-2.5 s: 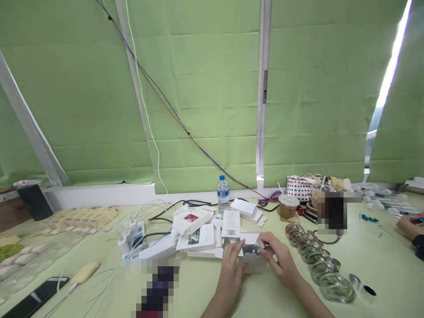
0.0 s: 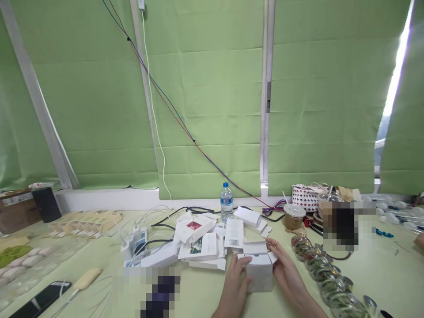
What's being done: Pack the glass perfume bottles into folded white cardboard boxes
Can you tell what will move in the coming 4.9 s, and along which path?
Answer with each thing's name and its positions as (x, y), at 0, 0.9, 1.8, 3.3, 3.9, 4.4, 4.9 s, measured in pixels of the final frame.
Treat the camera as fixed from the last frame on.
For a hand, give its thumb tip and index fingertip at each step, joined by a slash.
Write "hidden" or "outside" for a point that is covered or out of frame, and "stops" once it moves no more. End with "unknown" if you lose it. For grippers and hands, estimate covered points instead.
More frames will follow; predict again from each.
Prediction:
left hand: (249, 278)/(253, 261) (247, 276)/(238, 252) (248, 276)/(251, 263) (249, 270)/(247, 261) (244, 269)/(252, 266) (251, 269)/(258, 262) (253, 268)/(260, 262)
right hand: (271, 247)/(267, 241) (266, 253)/(261, 244) (266, 254)/(258, 254) (264, 255)/(257, 255) (264, 252)/(256, 252) (261, 257)/(253, 254) (262, 260)/(251, 253)

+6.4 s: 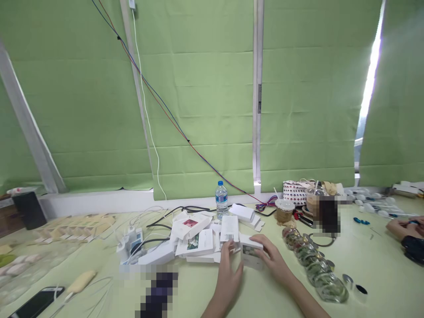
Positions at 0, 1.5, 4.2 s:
white cardboard box with small picture: (252, 253) (262, 230) (262, 230)
white cardboard box with white flower print: hidden (234, 248) (260, 277)
plain white cardboard box: (242, 213) (242, 213) (247, 223)
left hand: (241, 263)/(235, 241) (247, 287)/(254, 284) (258, 289)/(248, 262)
right hand: (257, 249)/(250, 241) (240, 236)/(233, 231) (235, 209)/(237, 204)

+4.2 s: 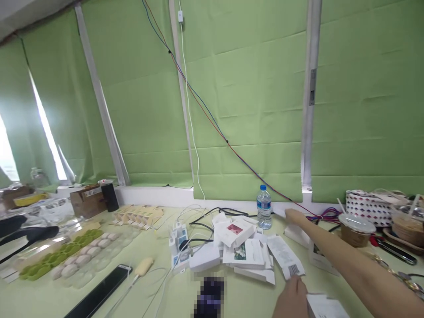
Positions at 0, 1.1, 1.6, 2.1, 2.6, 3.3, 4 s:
white cardboard box with white flower print: (327, 307) (326, 315) (316, 300) (320, 309) outside (327, 309) (330, 312)
plain white cardboard box: (296, 232) (313, 232) stops
left hand: outside/(308, 284) (317, 286)/(301, 278) (309, 278)/(299, 264) (313, 287)/(306, 267) (327, 305)/(306, 263) (318, 302)/(310, 277) (319, 306)/(310, 279)
right hand: (281, 214)/(282, 209) (334, 273)/(333, 281) (348, 300)/(329, 292) (344, 287)/(332, 282) (342, 291)/(330, 283) (351, 284)/(337, 279) (352, 282)/(351, 290)

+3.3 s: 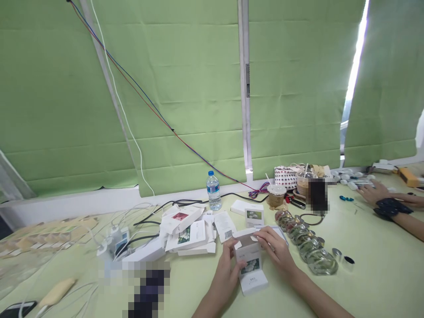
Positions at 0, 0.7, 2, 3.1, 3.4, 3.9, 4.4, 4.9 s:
right hand: (260, 239)/(253, 238) (260, 237)/(261, 243) (260, 235)/(258, 238) (262, 230)/(252, 240) (267, 229)/(252, 231) (256, 236)/(249, 231) (256, 237)/(250, 233) (256, 236)/(252, 238)

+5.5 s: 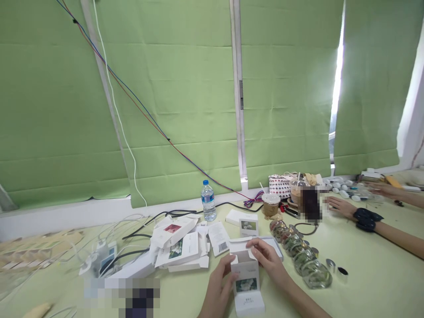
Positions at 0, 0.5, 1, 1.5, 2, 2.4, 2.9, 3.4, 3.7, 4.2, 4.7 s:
left hand: (236, 271)/(237, 260) (234, 269)/(235, 259) (234, 270)/(234, 256) (232, 271)/(233, 257) (234, 269)/(234, 256) (233, 271)/(234, 258) (236, 271)/(236, 255) (236, 271)/(232, 251) (238, 277)/(234, 256) (235, 273)/(235, 259) (232, 271)/(235, 260)
right hand: (252, 248)/(248, 249) (252, 247)/(245, 245) (252, 247)/(244, 246) (252, 247)/(245, 245) (253, 248)/(246, 246) (254, 250)/(248, 247) (255, 250)/(248, 246) (256, 247)/(248, 245) (256, 246)/(254, 244) (255, 247)/(252, 236) (254, 249)/(250, 243)

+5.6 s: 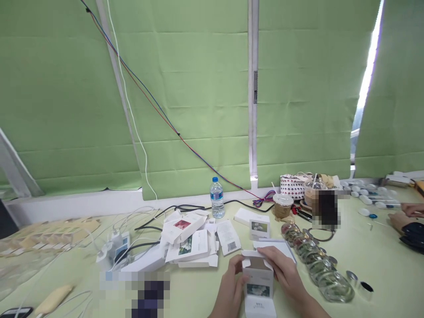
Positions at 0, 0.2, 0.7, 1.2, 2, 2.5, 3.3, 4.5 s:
left hand: (243, 271)/(245, 257) (242, 270)/(242, 254) (241, 268)/(241, 254) (242, 269)/(243, 259) (240, 271)/(245, 260) (242, 271)/(247, 265) (243, 268)/(242, 263) (238, 258)/(234, 253)
right hand: (269, 259)/(257, 251) (269, 260)/(257, 255) (267, 262)/(256, 257) (267, 262)/(256, 256) (264, 261)/(255, 258) (265, 262)/(255, 260) (266, 261)/(254, 257) (270, 248)/(261, 245)

